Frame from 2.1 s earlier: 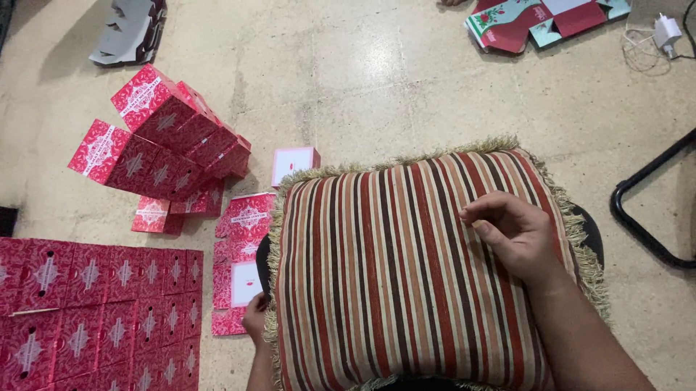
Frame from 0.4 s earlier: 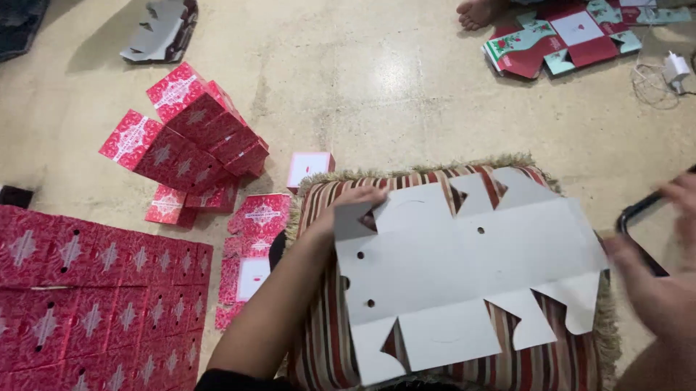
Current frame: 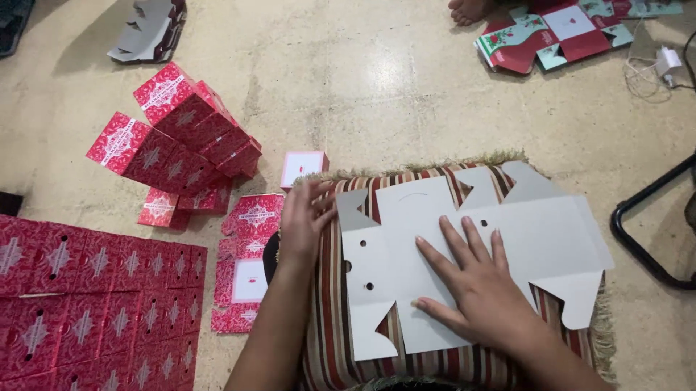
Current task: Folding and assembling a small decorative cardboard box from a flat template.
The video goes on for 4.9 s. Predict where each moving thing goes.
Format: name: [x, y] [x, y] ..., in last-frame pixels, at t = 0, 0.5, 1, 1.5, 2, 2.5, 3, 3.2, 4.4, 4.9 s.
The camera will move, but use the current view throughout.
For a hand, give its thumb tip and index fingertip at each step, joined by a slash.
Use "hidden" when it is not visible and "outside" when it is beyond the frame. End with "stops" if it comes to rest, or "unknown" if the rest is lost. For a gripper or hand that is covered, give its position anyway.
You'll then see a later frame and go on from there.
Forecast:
pink patterned cardboard box template: [468, 255] [469, 251] [478, 245] [478, 245] [479, 246] [479, 248] [481, 245] [480, 245] [480, 239] [480, 239]
left hand: [303, 184]/[320, 182] [339, 228]/[331, 196] [383, 285]/[370, 237] [411, 293]/[383, 225] [416, 288]/[381, 223] [403, 315]/[366, 233] [374, 341]/[355, 258] [376, 292]/[349, 242] [427, 351]/[383, 260] [409, 332]/[378, 253]

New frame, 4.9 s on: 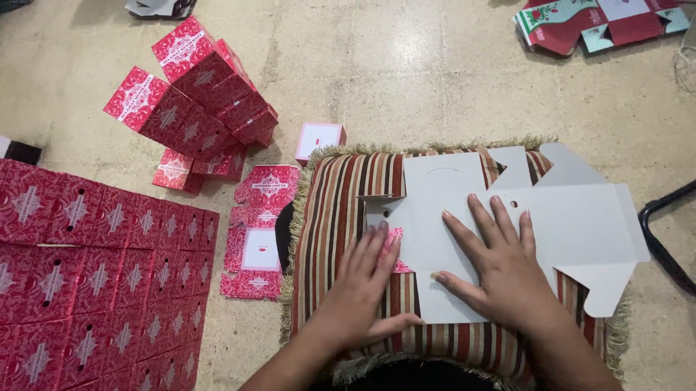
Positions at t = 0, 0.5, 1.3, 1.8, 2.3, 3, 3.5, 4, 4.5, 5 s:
pink patterned cardboard box template: [501, 228] [499, 227] [498, 227] [501, 228] [500, 229] [507, 235] [512, 236] [504, 241] [508, 237] [509, 245]
left hand: [419, 314]/[395, 233] [384, 257]/[362, 185] [374, 249]/[365, 210] [378, 244]/[370, 200] [390, 305]/[373, 190] [422, 256]/[409, 189] [451, 282]/[442, 208] [445, 282]/[449, 222] [458, 282]/[449, 218] [403, 190]/[399, 206]
right hand: [438, 277]/[445, 215] [438, 276]/[444, 214] [438, 277]/[445, 215] [439, 277]/[447, 215] [440, 277]/[447, 216] [460, 310]/[460, 217] [489, 290]/[494, 214] [416, 159]/[413, 147] [437, 211]/[438, 171] [437, 258]/[427, 220]

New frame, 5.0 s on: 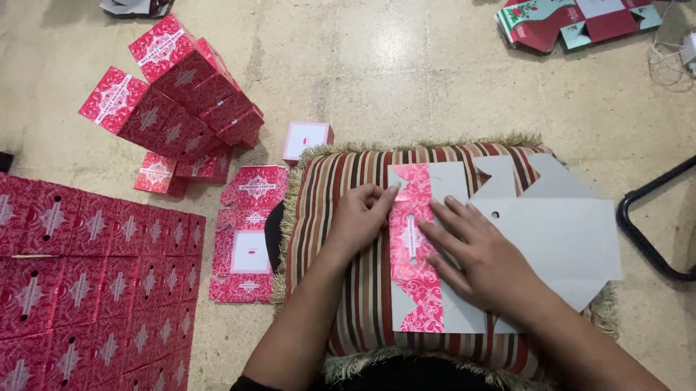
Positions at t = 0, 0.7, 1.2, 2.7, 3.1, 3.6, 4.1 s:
pink patterned cardboard box template: [500, 241] [501, 241] [507, 237] [502, 226] [491, 219] [456, 233] [459, 223]
left hand: [395, 190]/[391, 205] [399, 212]/[393, 229] [407, 239]/[395, 250] [480, 270]/[469, 251] [442, 214]/[423, 207] [418, 189]/[416, 210] [422, 188]/[418, 213]
right hand: [431, 257]/[419, 219] [428, 251]/[419, 214] [435, 247]/[434, 204] [543, 201]/[486, 224] [507, 226]/[523, 176] [471, 234]/[482, 209] [475, 221]/[487, 217]

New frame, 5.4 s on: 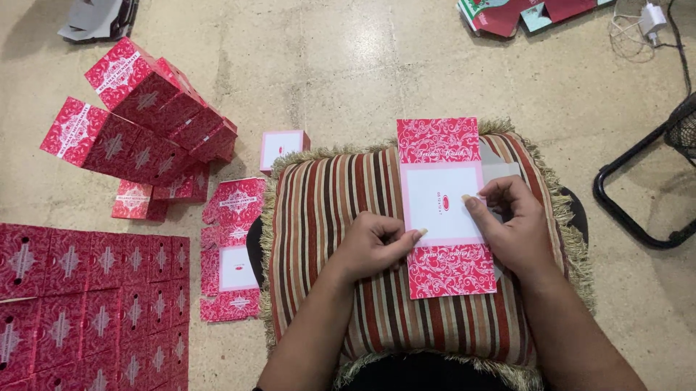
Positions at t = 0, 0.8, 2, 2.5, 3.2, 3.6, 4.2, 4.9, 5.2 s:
pink patterned cardboard box template: [446, 206] [455, 219] [453, 220] [447, 219] [447, 220] [449, 219] [456, 212] [456, 205] [439, 197]
left hand: [417, 235]/[404, 256] [406, 210]/[397, 211] [392, 186]/[377, 177] [390, 181]/[383, 200] [403, 194]/[382, 215] [412, 213]/[386, 233] [412, 228]/[394, 248] [408, 231]/[395, 246] [394, 212]/[378, 230]
right hand: [469, 201]/[482, 196] [488, 227]/[495, 218] [435, 258]/[427, 199] [430, 260]/[418, 210] [429, 258]/[420, 208] [430, 255]/[423, 204] [430, 244]/[430, 198] [441, 236]/[450, 184] [476, 201]/[504, 165]

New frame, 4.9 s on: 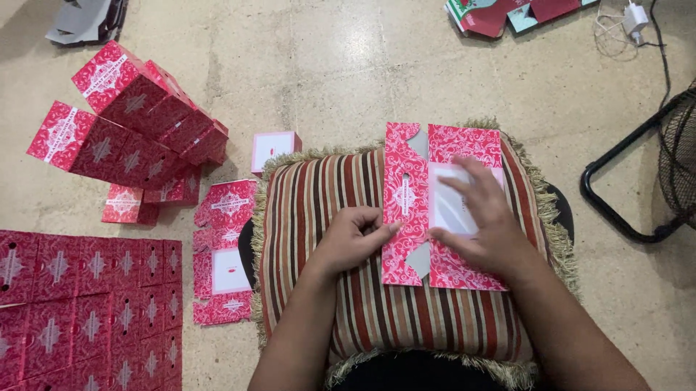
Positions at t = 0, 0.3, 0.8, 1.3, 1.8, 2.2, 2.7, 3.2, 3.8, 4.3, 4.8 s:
pink patterned cardboard box template: [444, 204] [427, 197] [456, 196] [428, 228] [440, 200] [447, 191] [431, 189] [428, 188] [424, 183] [422, 190] [428, 192]
left hand: [397, 231]/[385, 246] [383, 212]/[368, 230] [395, 235]/[374, 167] [344, 207]/[392, 195] [250, 207]/[278, 157] [367, 251]/[380, 218] [322, 226]/[332, 236] [364, 298]/[341, 226] [352, 254]/[344, 237] [377, 237]/[370, 213] [369, 239]/[367, 218]
right hand: [430, 235]/[438, 184] [464, 200]/[491, 164] [579, 205]/[568, 149] [503, 243]/[487, 218] [432, 249]/[433, 205] [428, 279]/[430, 210] [425, 262]/[416, 229] [427, 258]/[415, 232] [415, 216]/[416, 220] [406, 221]/[404, 225] [484, 289]/[472, 213]

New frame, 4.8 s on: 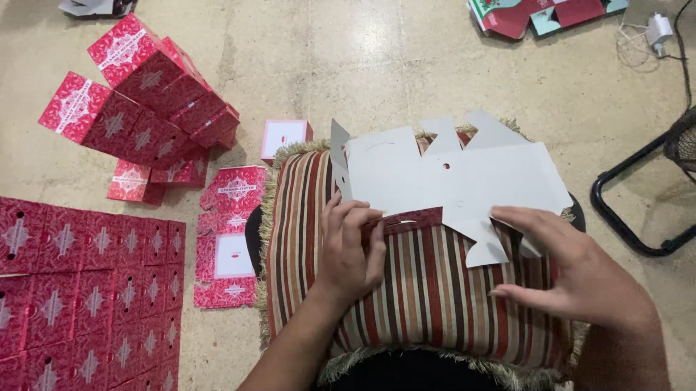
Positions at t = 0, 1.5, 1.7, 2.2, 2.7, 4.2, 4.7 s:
pink patterned cardboard box template: [446, 187] [416, 163] [412, 173] [404, 189] [394, 192] [399, 178] [382, 187]
left hand: [382, 231]/[382, 209] [411, 240]/[406, 231] [366, 259]/[349, 229] [335, 298]/[363, 244] [444, 331]/[428, 245] [419, 263]/[428, 245] [433, 281]/[432, 257]
right hand: [496, 288]/[490, 211] [425, 233]/[422, 213] [427, 240]/[444, 212] [470, 205]/[473, 162] [449, 269]/[443, 223] [453, 316]/[464, 264] [454, 312]/[449, 253]

